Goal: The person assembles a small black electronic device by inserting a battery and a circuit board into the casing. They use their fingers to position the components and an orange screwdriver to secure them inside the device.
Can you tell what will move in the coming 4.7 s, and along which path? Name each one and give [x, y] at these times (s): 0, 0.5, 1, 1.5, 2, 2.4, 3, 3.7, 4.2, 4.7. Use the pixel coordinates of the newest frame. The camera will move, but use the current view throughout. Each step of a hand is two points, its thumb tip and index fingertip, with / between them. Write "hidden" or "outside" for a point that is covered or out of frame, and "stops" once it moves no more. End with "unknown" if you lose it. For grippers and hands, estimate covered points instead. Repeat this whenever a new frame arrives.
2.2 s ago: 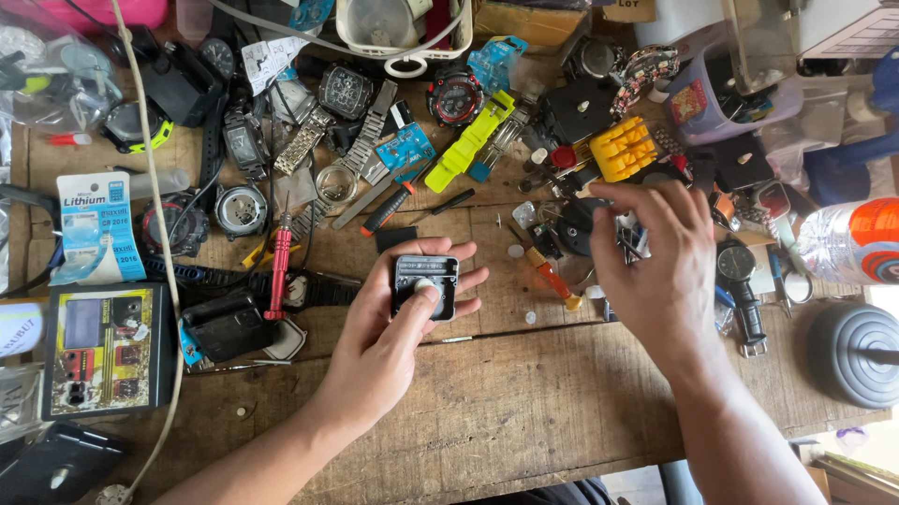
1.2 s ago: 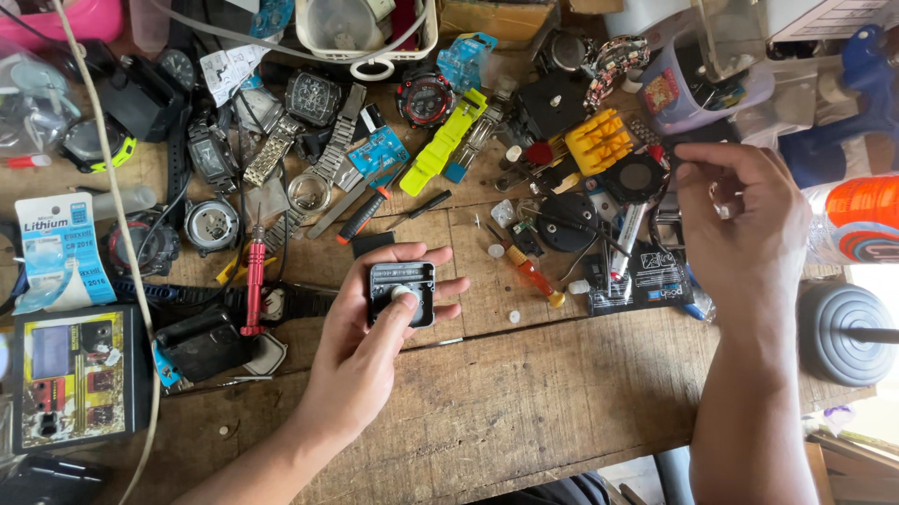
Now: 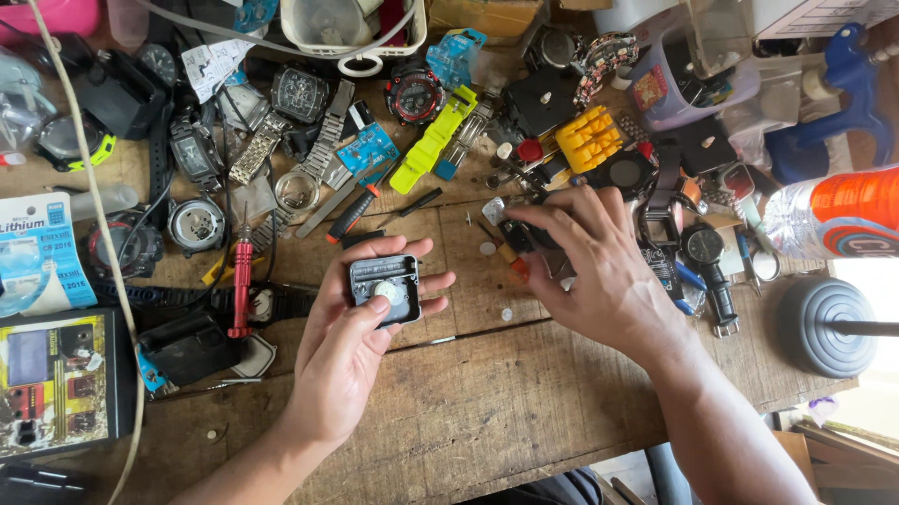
small black square casing: [385, 289] [390, 290] [403, 297] [412, 307] stops
small circuit board with copper coil: [517, 234] [522, 229] [501, 258] [471, 269] [467, 279] [470, 267] [474, 263] [473, 261] [442, 290] [421, 307]
small white plastic gear: [385, 292] [390, 293] [403, 300] [413, 310] stops
left hand: [378, 301]/[402, 252] [381, 302]/[408, 249] [403, 311]/[422, 255] [426, 325]/[444, 265] [432, 329]/[445, 268] [425, 326]/[440, 262] [417, 325]/[443, 262] [412, 325]/[439, 259] [385, 305]/[435, 255] [387, 309]/[436, 253]
right hand: [534, 257]/[507, 211] [529, 253]/[526, 212] [505, 287]/[507, 243] [477, 295]/[472, 256] [480, 292]/[465, 268] [486, 287]/[474, 259] [489, 284]/[485, 248] [491, 283]/[490, 250] [465, 304]/[467, 269] [445, 315]/[441, 289]

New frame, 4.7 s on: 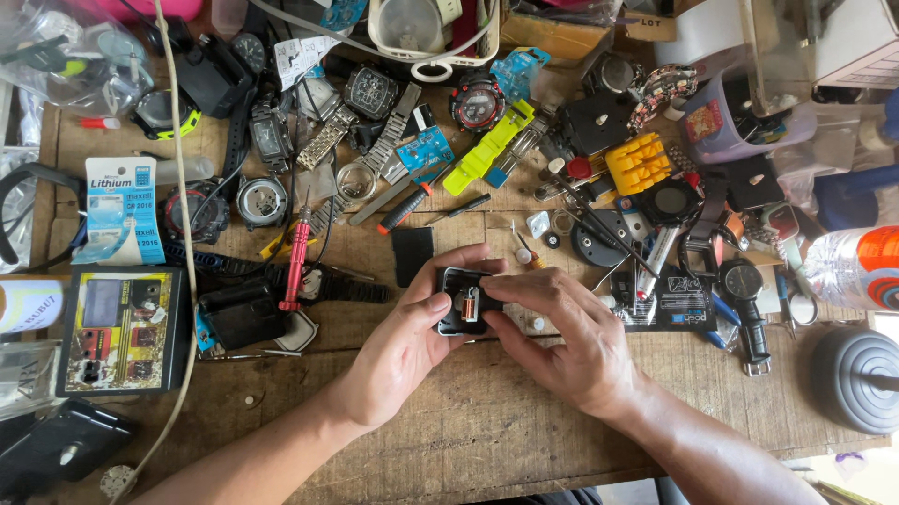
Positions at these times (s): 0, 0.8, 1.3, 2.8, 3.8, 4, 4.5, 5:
small circuit board with copper coil: [471, 303] [491, 278] [489, 288] [468, 309] [471, 310] [465, 313] stops
right hand: [490, 315]/[491, 288] [508, 295]/[498, 270] [508, 304]/[497, 278] [487, 321]/[484, 292] [490, 323]/[487, 301] [485, 326]/[485, 310] [482, 331]/[480, 321] [482, 331]/[476, 318]

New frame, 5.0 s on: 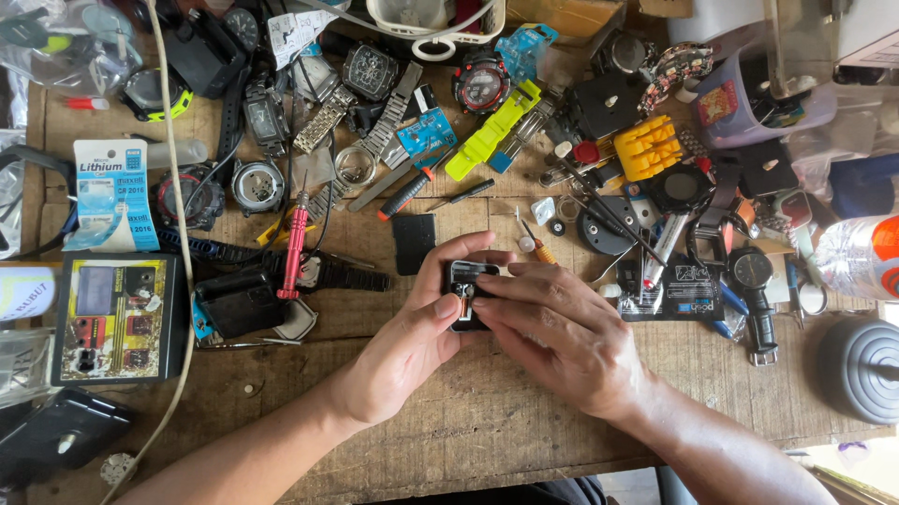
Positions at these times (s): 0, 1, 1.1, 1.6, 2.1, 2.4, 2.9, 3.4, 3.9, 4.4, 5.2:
small black square casing: [472, 295] [471, 291] [473, 291] [482, 293] [481, 293] [475, 291] [476, 288] [487, 285] [494, 288] stops
small circuit board with copper coil: [464, 303] [457, 291] [459, 290] [466, 296] [465, 290] [463, 291] [465, 287] [480, 278] [486, 279] [487, 281] [487, 290]
left hand: [453, 300]/[493, 242] [471, 296]/[499, 238] [473, 294]/[498, 236] [491, 303]/[502, 234] [484, 296]/[495, 229] [464, 316]/[486, 230] [479, 335]/[488, 228] [502, 329]/[495, 240] [506, 328]/[503, 243] [508, 328]/[505, 242] [507, 337]/[511, 246]
right hand: [487, 322]/[481, 308] [531, 294]/[525, 268] [528, 297]/[526, 265] [508, 317]/[512, 261] [510, 319]/[511, 283] [506, 304]/[505, 288] [507, 304]/[505, 285] [525, 296]/[516, 282] [528, 298]/[522, 283] [526, 300]/[521, 286] [526, 308]/[526, 291]

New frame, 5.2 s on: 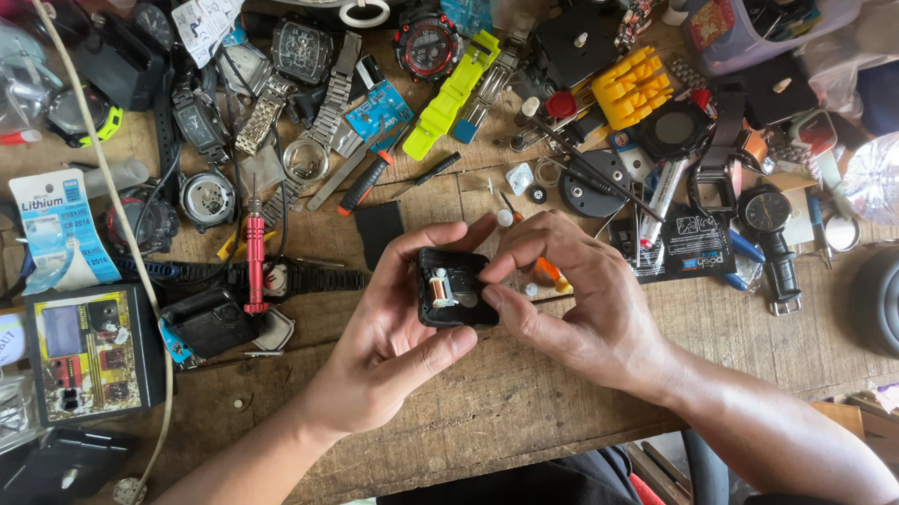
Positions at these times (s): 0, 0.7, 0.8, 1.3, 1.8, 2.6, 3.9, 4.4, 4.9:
small black square casing: [457, 288] [457, 287] [457, 287] [457, 285] [457, 284] [458, 288] [449, 297] [452, 304] [453, 307]
small circuit board with copper coil: [440, 288] [439, 288] [439, 287] [442, 279] [442, 275] [447, 289] [433, 315] [434, 323] [433, 328]
left hand: [467, 337]/[462, 234] [465, 335]/[464, 234] [467, 334]/[462, 234] [465, 331]/[464, 234] [467, 329]/[465, 233] [467, 336]/[465, 236] [450, 324]/[470, 248] [454, 331]/[472, 261] [456, 335]/[474, 265]
right hand: [494, 296]/[494, 276] [492, 299]/[491, 280] [491, 299]/[492, 280] [495, 291]/[493, 275] [498, 286]/[492, 273] [494, 297]/[490, 280] [482, 314]/[486, 296] [489, 318]/[500, 268] [488, 324]/[504, 275]

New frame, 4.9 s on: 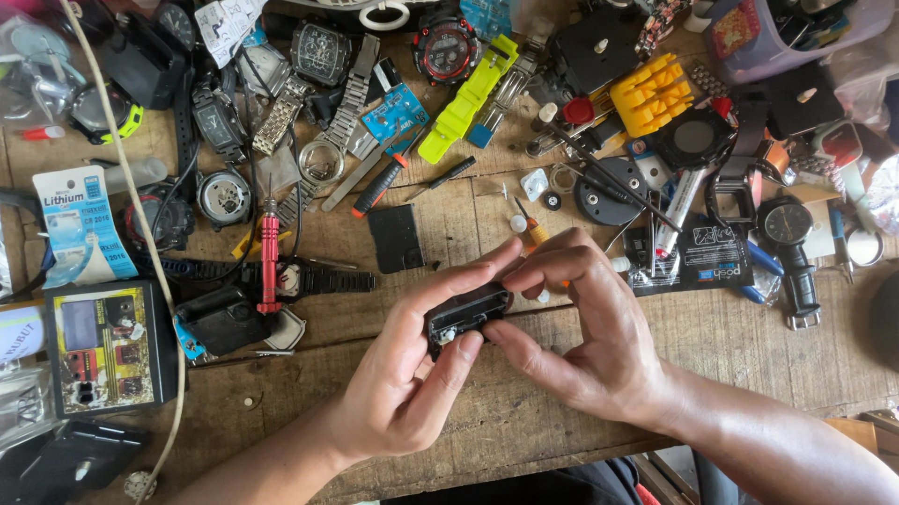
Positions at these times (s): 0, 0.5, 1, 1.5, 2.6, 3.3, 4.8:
small black square casing: [466, 314] [467, 318] [475, 314] [479, 320] [453, 331] [472, 322] [482, 287]
small circuit board with copper coil: [447, 335] [451, 335] [463, 323] [466, 324] [437, 309] [445, 305] [472, 274]
left hand: [470, 342]/[490, 273] [472, 345]/[488, 267] [476, 332]/[485, 239] [480, 337]/[483, 234] [444, 331]/[478, 229] [441, 342]/[463, 253] [479, 336]/[474, 233]
right hand: [501, 331]/[518, 283] [503, 338]/[520, 288] [506, 329]/[524, 284] [502, 335]/[517, 298] [477, 380]/[463, 320] [506, 360]/[500, 326] [508, 290]/[508, 273]

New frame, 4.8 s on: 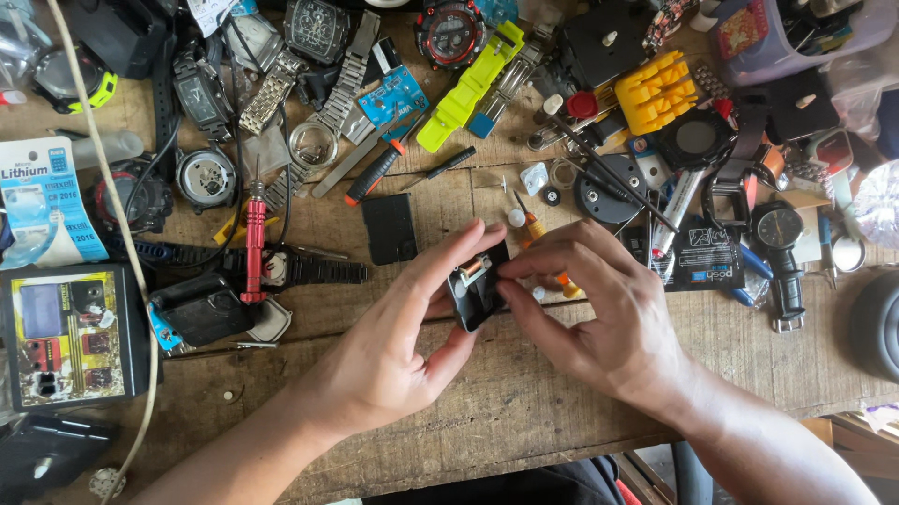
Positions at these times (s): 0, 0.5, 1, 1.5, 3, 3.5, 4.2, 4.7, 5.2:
small black square casing: [480, 283] [485, 276] [479, 267] [464, 252] [479, 273] [478, 277] [480, 275] [490, 276] [482, 275]
small circuit board with copper coil: [473, 269] [480, 269] [475, 262] [508, 227] [544, 207] stops
small white plastic gear: hidden hidden hidden [474, 268] [495, 278] [495, 268] hidden hidden hidden
left hand: [475, 334]/[476, 227] [469, 314]/[476, 231] [464, 308]/[465, 239] [468, 300]/[436, 210] [478, 310]/[462, 236] [484, 315]/[463, 236] [480, 310]/[470, 241] [478, 314]/[486, 256] [480, 309]/[469, 237]
right hand: [507, 287]/[508, 270] [508, 280]/[516, 273] [489, 291]/[499, 265] [517, 269]/[523, 243] [511, 278]/[522, 273] [501, 277]/[515, 276] [527, 303]/[506, 300] [492, 321]/[494, 307] [516, 297]/[514, 280]

